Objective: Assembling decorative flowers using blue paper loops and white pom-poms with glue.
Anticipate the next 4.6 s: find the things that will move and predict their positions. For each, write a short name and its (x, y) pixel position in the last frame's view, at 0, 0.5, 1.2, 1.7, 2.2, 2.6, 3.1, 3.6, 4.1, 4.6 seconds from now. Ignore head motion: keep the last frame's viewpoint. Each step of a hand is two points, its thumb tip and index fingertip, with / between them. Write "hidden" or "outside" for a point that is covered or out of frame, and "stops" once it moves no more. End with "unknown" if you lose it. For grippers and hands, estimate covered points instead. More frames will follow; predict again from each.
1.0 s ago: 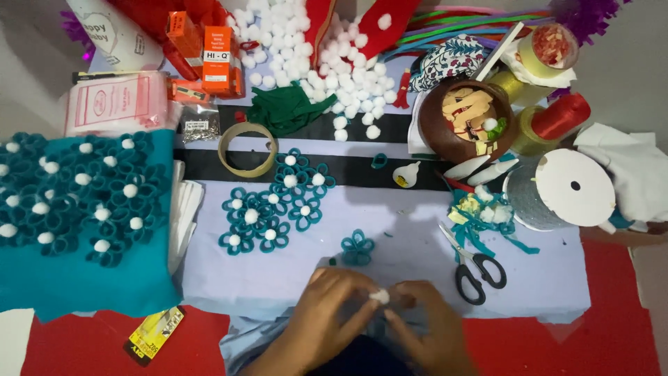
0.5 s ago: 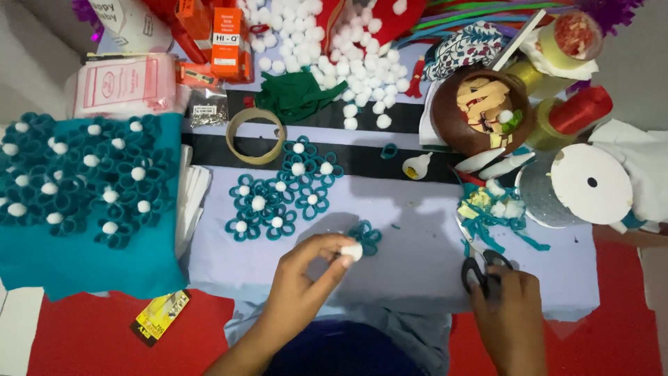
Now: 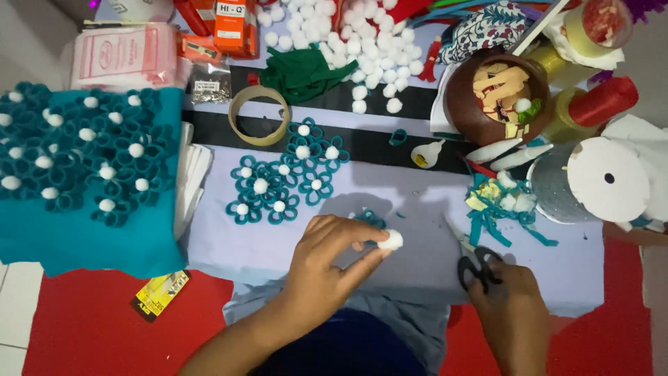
black-handled scissors: (474, 259) (450, 322) (435, 303) (427, 302) (438, 304) (431, 299) (437, 304) (436, 295) (467, 269) (497, 253)
white pom-pom: (391, 240) (419, 247) (432, 259) (432, 256) (441, 260) (436, 253) (444, 262) (433, 261) (419, 251) (442, 229)
left hand: (385, 258)/(382, 241) (406, 256)/(406, 245) (415, 265)/(421, 261) (418, 260)/(425, 260) (426, 261)/(437, 264) (424, 254)/(436, 253) (428, 270)/(441, 263) (422, 265)/(430, 262) (408, 266)/(416, 245) (432, 239)/(436, 233)
right hand: (474, 287)/(495, 270) (438, 320)/(431, 284) (420, 321)/(419, 317) (412, 316)/(412, 317) (418, 305)/(428, 324) (411, 299)/(425, 324) (415, 306)/(414, 313) (445, 293)/(408, 318) (458, 283)/(450, 265) (489, 275)/(492, 257)

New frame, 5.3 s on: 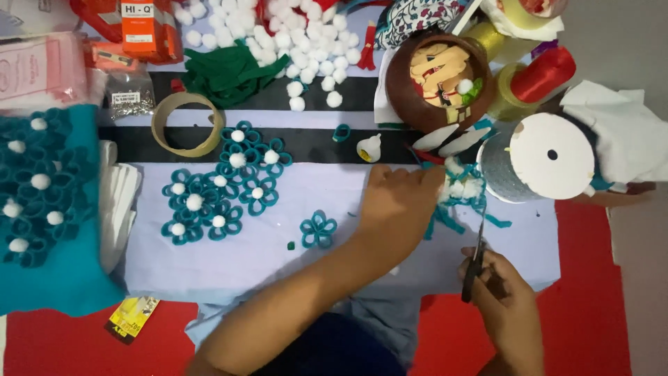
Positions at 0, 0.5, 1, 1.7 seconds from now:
black-handled scissors: (476, 259) (465, 256) (463, 252) (486, 252)
left hand: (430, 189)/(435, 172) (431, 190)/(429, 188) (443, 199)/(435, 188) (434, 186)/(445, 167)
right hand: (469, 275)/(463, 255) (459, 272)/(456, 251) (456, 269)/(453, 252) (481, 275)/(500, 248)

